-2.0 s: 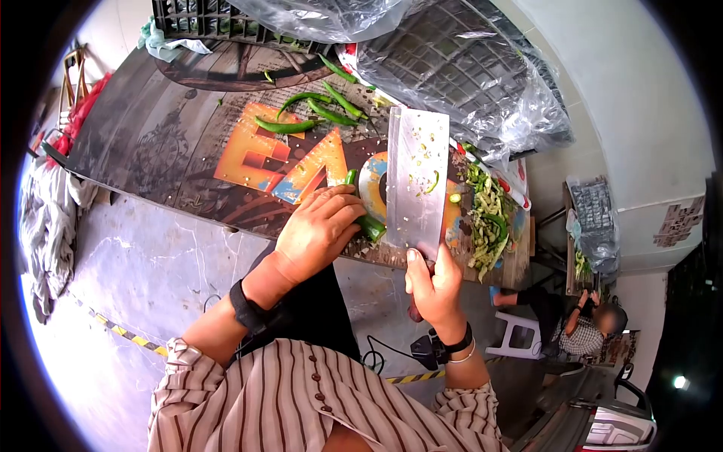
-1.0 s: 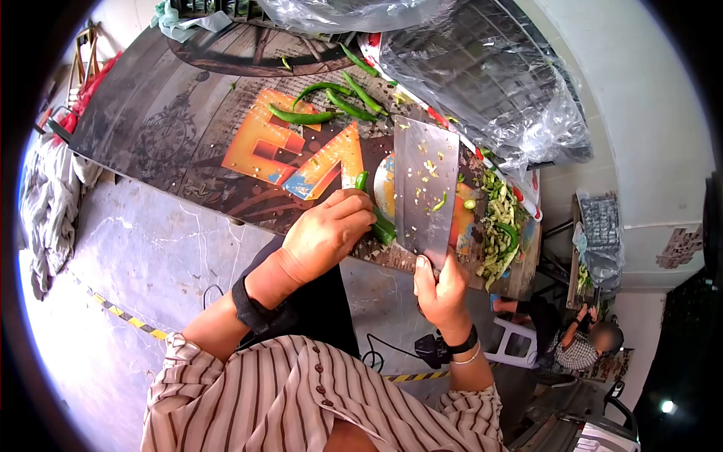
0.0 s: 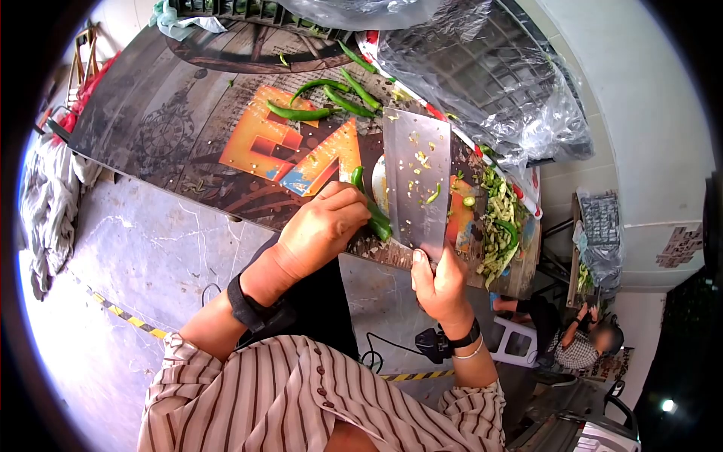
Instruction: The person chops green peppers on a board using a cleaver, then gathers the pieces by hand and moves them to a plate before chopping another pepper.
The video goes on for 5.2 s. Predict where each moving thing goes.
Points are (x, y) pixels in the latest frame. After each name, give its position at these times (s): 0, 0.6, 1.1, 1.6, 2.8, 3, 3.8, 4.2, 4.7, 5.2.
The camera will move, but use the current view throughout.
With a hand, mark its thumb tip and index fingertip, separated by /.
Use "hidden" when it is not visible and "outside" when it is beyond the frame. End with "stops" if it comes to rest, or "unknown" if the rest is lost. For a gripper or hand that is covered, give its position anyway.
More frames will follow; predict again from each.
steel cleaver with wooden handle: (417, 188) (415, 186) (421, 182) (421, 180) (391, 161) (383, 157) (366, 141) (360, 140) (368, 149) (372, 138)
long green pepper: (373, 212) (373, 212) (373, 211) (373, 210) (370, 213) (370, 214) (369, 208) (354, 180) (363, 194) (366, 188)
right hand: (414, 251)/(419, 240) (412, 251)/(417, 239) (415, 252)/(418, 240) (414, 249)/(417, 236) (394, 224)/(398, 211) (389, 218)/(398, 213) (382, 198)/(398, 203) (381, 190)/(395, 194) (388, 202)/(405, 206) (387, 185)/(398, 186)

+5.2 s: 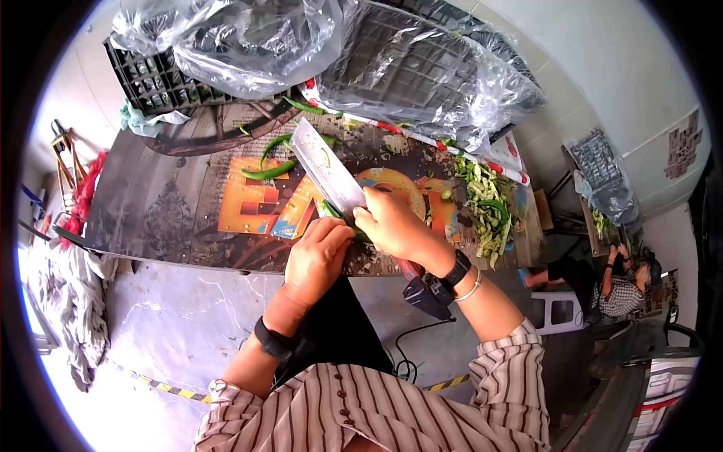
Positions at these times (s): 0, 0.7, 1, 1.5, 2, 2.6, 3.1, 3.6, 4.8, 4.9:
steel cleaver with wooden handle: (330, 173) (349, 189) (351, 187) (366, 190) (382, 199) (377, 195) (369, 202) (370, 202) (381, 182) (377, 184)
long green pepper: (339, 216) (351, 233) (350, 236) (351, 234) (357, 239) (360, 233) (363, 228) (354, 213) (356, 230) (354, 230)
left hand: (347, 241)/(350, 235) (356, 253)/(358, 238) (353, 254)/(357, 241) (359, 253)/(354, 246) (361, 248)/(355, 222) (350, 240)/(355, 227) (352, 237)/(355, 224) (364, 247)/(368, 231) (352, 230)/(346, 220) (351, 228)/(346, 219)
right hand: (355, 207)/(366, 205) (380, 232)/(396, 234) (382, 227)/(392, 230) (387, 230)/(390, 234) (396, 245)/(392, 243) (396, 239)/(394, 240) (403, 249)/(414, 248) (398, 249)/(406, 247) (381, 237)/(386, 232) (377, 236)/(383, 230)

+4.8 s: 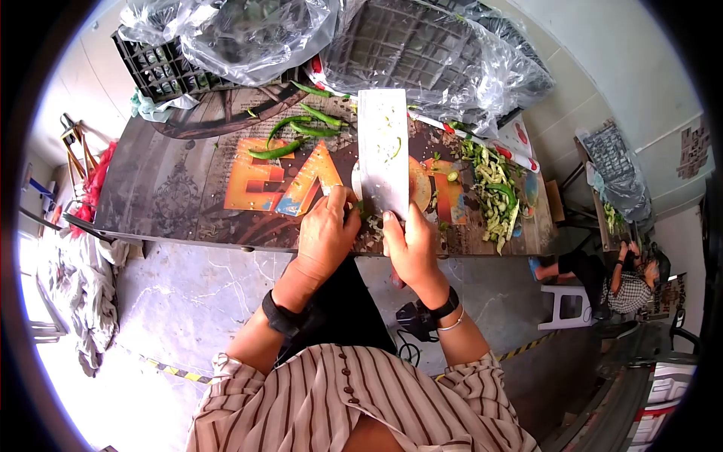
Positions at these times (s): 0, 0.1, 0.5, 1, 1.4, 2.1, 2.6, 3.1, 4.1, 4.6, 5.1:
steel cleaver with wooden handle: (384, 160) (380, 162) (376, 158) (388, 144) (393, 141) (389, 149) (391, 142) (443, 146) (417, 158) (423, 167) (434, 176)
long green pepper: (359, 208) (357, 207) (358, 205) (363, 202) (367, 200) (365, 206) (365, 201) (370, 198) (375, 202) (384, 199) (392, 204)
right hand: (383, 215)/(390, 211) (380, 214)/(386, 208) (374, 211)/(380, 207) (387, 193)/(394, 193) (393, 187)/(401, 187) (389, 194)/(391, 197) (391, 188)/(398, 186) (436, 187)/(437, 184) (408, 193)/(410, 198) (411, 203)/(413, 208) (420, 211)/(420, 216)

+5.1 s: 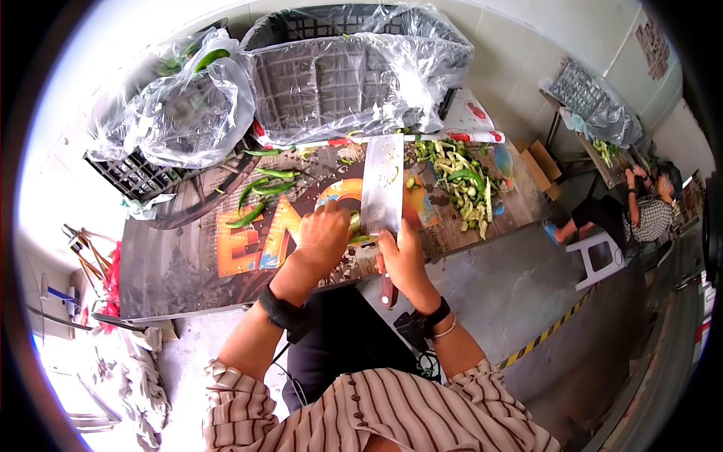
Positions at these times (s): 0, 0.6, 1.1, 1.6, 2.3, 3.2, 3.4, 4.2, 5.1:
steel cleaver with wooden handle: (383, 191) (386, 193) (386, 193) (385, 192) (385, 192) (385, 193) (385, 194) (370, 205) (332, 183)
long green pepper: (355, 231) (358, 231) (358, 232) (359, 231) (359, 230) (345, 235) (348, 234) (346, 241) (336, 242)
left hand: (347, 229)/(342, 221) (352, 228)/(352, 213) (352, 225)/(346, 222) (353, 225)/(346, 220) (350, 218)/(346, 216) (366, 188)/(354, 181) (349, 253)/(338, 215) (352, 268)/(340, 261) (349, 267)/(342, 265)
right hand: (380, 228)/(384, 232) (384, 227)/(384, 224) (384, 227)/(384, 225) (384, 225)/(384, 224) (382, 226)/(384, 224) (382, 226)/(381, 224) (383, 227)/(382, 221) (370, 233)/(375, 236) (335, 213)/(345, 211)

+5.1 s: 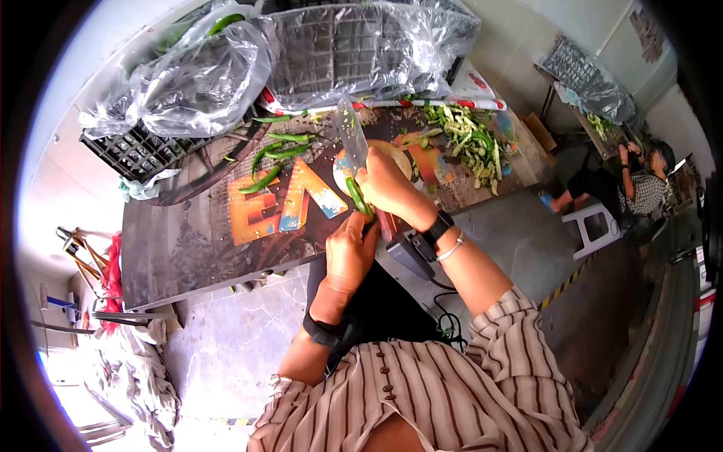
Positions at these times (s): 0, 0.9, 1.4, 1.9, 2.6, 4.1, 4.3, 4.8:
steel cleaver with wooden handle: (354, 141) (421, 165) (409, 171) (409, 174) (410, 174) (333, 178) (333, 179) (328, 173)
long green pepper: (359, 199) (360, 191) (351, 203) (325, 193) (336, 200) (351, 195) stops
left hand: (374, 223)/(368, 221) (357, 207)/(348, 188) (340, 212)/(345, 186) (309, 198)/(313, 172) (332, 209)/(328, 191) (338, 205)/(343, 192) stops
right hand: (358, 169)/(367, 168) (425, 198)/(428, 198) (416, 204)/(421, 206) (416, 205)/(422, 208) (416, 207)/(421, 209) (381, 192)/(384, 181) (382, 194)/(385, 183) (371, 183)/(377, 176)

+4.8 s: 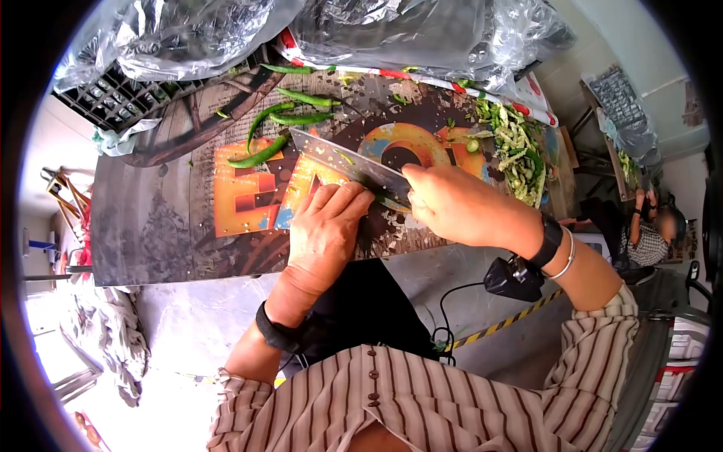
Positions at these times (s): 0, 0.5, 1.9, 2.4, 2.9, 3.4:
steel cleaver with wooden handle: (356, 168) (355, 166) (334, 151) (363, 170) (335, 153) (356, 167)
right hand: (411, 196)/(420, 187) (411, 196)/(416, 189) (383, 190)/(390, 181) (414, 209)/(423, 202) (389, 189)/(393, 183) (408, 200)/(420, 196)

